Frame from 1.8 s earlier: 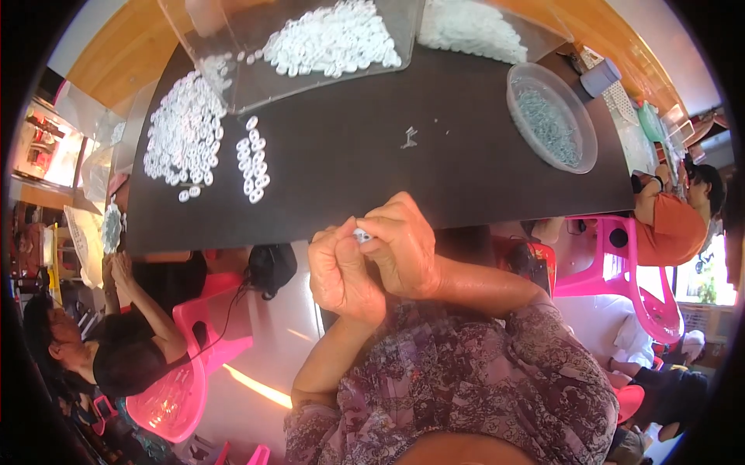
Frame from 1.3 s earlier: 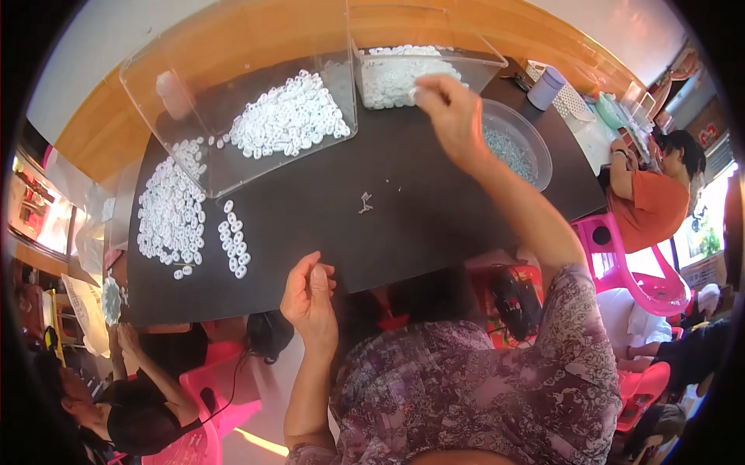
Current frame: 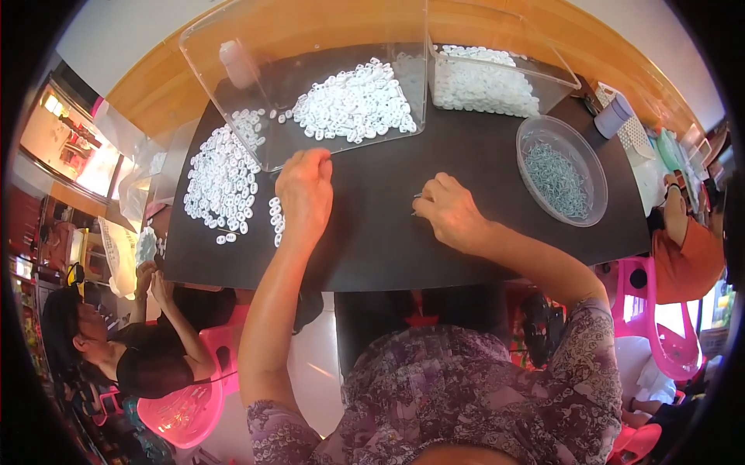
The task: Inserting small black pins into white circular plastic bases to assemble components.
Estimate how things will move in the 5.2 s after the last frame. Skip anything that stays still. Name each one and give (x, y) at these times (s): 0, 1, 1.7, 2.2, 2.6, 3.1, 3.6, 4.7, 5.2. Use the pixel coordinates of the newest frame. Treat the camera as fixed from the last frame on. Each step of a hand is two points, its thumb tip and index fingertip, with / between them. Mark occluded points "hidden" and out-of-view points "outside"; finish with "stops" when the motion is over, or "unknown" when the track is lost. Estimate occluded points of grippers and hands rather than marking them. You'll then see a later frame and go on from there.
white oval two-hole plastic shell: hidden hidden hidden (372, 207) (370, 237) (368, 251) (365, 231) (346, 227) (346, 227)
small dark metal spring pin: hidden hidden hidden hidden (389, 235) (381, 250) (390, 246) (403, 237) (380, 243)
left hand: (325, 163)/(323, 154) (351, 165)/(362, 153) (363, 188)/(372, 179) (375, 211)/(372, 203) (371, 236)/(373, 230) (368, 252)/(369, 240) (365, 232)/(362, 224) (327, 195)/(331, 192) (370, 244)/(373, 240)
right hand: (430, 211)/(425, 210) (427, 213)/(422, 211) (424, 211)/(428, 208) (421, 214)/(420, 201) (397, 235)/(394, 220) (390, 250)/(386, 235) (397, 245)/(396, 234) (409, 237)/(410, 227) (389, 243)/(387, 230)

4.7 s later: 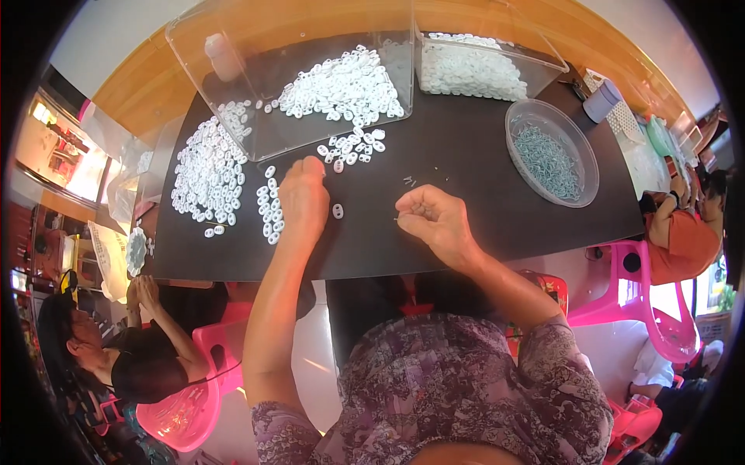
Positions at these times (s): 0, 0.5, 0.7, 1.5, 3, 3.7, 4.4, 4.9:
white two-hole plastic insert: hidden (356, 224) (358, 233) (358, 247) (356, 255) (359, 255) (326, 247) (329, 248)
small dark metal spring pin: (396, 219) (372, 224) (369, 233) (366, 246) hidden hidden (333, 244) (334, 242)
left hand: (318, 180)/(321, 177) (363, 225)/(365, 221) (363, 234)/(364, 229) (363, 250)/(363, 246) (356, 255)/(358, 248) (359, 257)/(356, 247) (326, 249)/(323, 235) (330, 249)/(330, 237)
right hand: (402, 218)/(402, 209) (382, 224)/(379, 212) (378, 231)/(377, 218) (374, 243)/(372, 231) (368, 249)/(363, 239) (371, 250)/(369, 248) (356, 202)/(343, 197) (355, 215)/(349, 209)

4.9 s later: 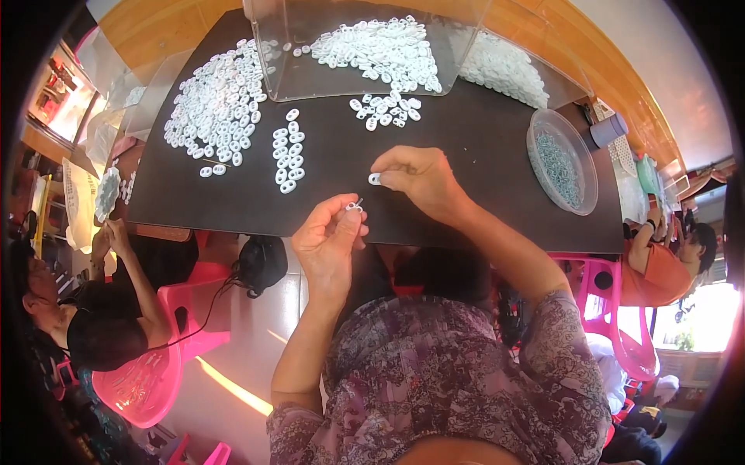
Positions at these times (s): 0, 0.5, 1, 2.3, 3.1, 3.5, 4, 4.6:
white oval two-hole plastic shell: (376, 179) (380, 190) (374, 196) (369, 210) (374, 210) (384, 217) (387, 225) (381, 229)
white two-hole plastic insert: (353, 208) (372, 208) (368, 210) hidden (377, 220) (385, 225) (386, 233) (384, 240)
small dark metal spring pin: (360, 202) (377, 201) (373, 206) hidden hidden hidden hidden hidden
left hand: (355, 209)/(355, 196) (374, 209)/(373, 199) (369, 211)/(371, 204) (365, 216)/(364, 198) (367, 216)/(369, 201) (376, 220)/(374, 206) (379, 232)/(377, 210) (377, 236)/(370, 216)
right hand: (382, 178)/(376, 171) (388, 188)/(383, 181) (385, 194)/(381, 186) (381, 211)/(373, 206) (383, 225)/(380, 203) (389, 228)/(390, 211) (391, 239)/(391, 219) (389, 235)/(385, 222)

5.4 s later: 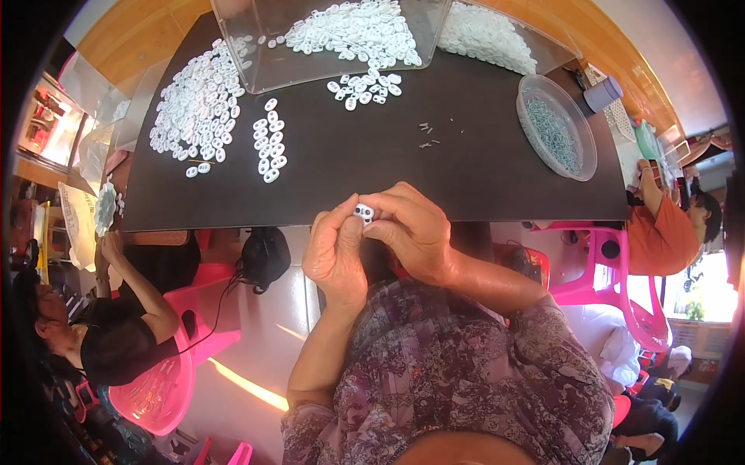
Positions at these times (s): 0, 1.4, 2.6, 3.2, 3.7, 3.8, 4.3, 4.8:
white oval two-hole plastic shell: (364, 212) (364, 211) (361, 222) (366, 221) (364, 220) (365, 216) (375, 229) (370, 222)
left hand: (356, 219)/(354, 201) (354, 221)/(354, 203) (355, 227)/(351, 209) (350, 228)/(352, 208) (365, 224)/(359, 210) (365, 224)/(363, 217) (378, 235)/(372, 248) (372, 230)/(368, 221)
right hand: (372, 225)/(365, 199) (369, 225)/(369, 198) (358, 231)/(367, 212) (370, 226)/(375, 212) (381, 223)/(380, 220) (380, 222)/(379, 222) (388, 221)/(391, 226) (383, 218)/(383, 223)

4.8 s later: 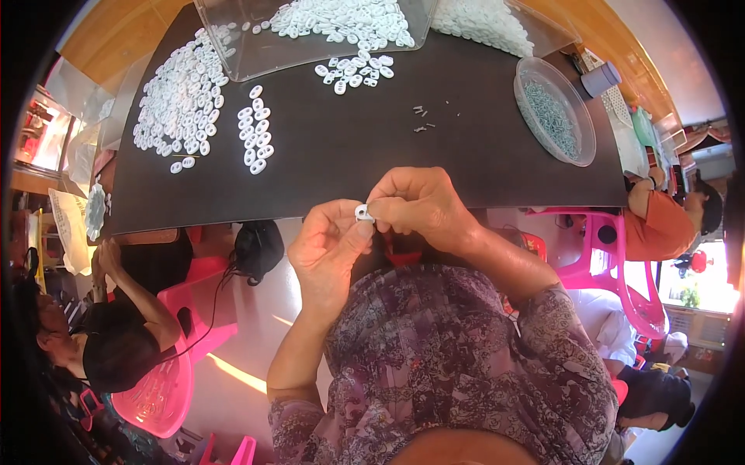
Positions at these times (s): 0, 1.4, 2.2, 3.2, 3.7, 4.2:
left hand: (367, 220)/(361, 211) (384, 230)/(356, 195) (378, 222)/(359, 193) (370, 223)/(358, 200) (367, 221)/(357, 199) (363, 221)/(357, 198)
right hand: (378, 208)/(378, 213) (379, 200)/(378, 205) (380, 193)/(372, 192) (374, 207)/(371, 209) stops

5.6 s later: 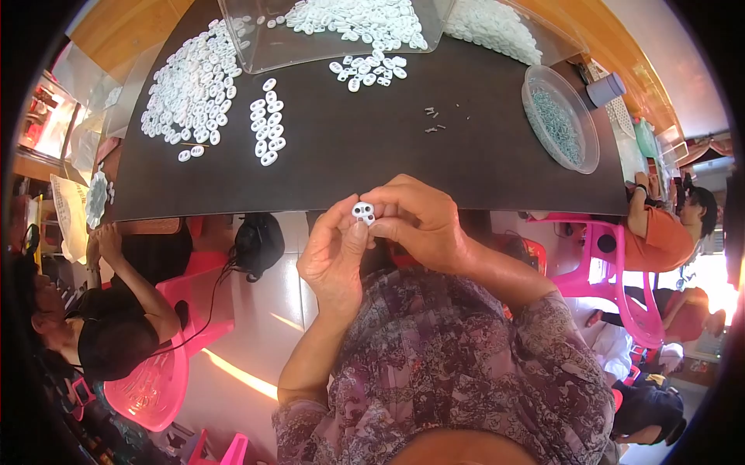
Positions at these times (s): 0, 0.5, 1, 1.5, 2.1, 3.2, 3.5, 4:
white oval two-hole plastic shell: (362, 209) (362, 213) (363, 218) (360, 217) (360, 215) (353, 226) (353, 230) (345, 217)
white two-hole plastic insert: (368, 220) (367, 223) (366, 227) (363, 227) (360, 225) (354, 234) (354, 237) (347, 225)
left hand: (361, 223)/(352, 198) (357, 224)/(352, 202) (356, 227)/(354, 206) (349, 224)/(353, 208) (356, 228)/(350, 203) (344, 236)/(342, 213) (346, 240)/(343, 219) (331, 227)/(335, 207)
right hand: (375, 226)/(370, 203) (376, 227)/(370, 207) (374, 231)/(367, 211) (368, 227)/(365, 209) (368, 224)/(366, 204) (361, 233)/(361, 216) (359, 234)/(359, 219) (356, 230)/(353, 210)

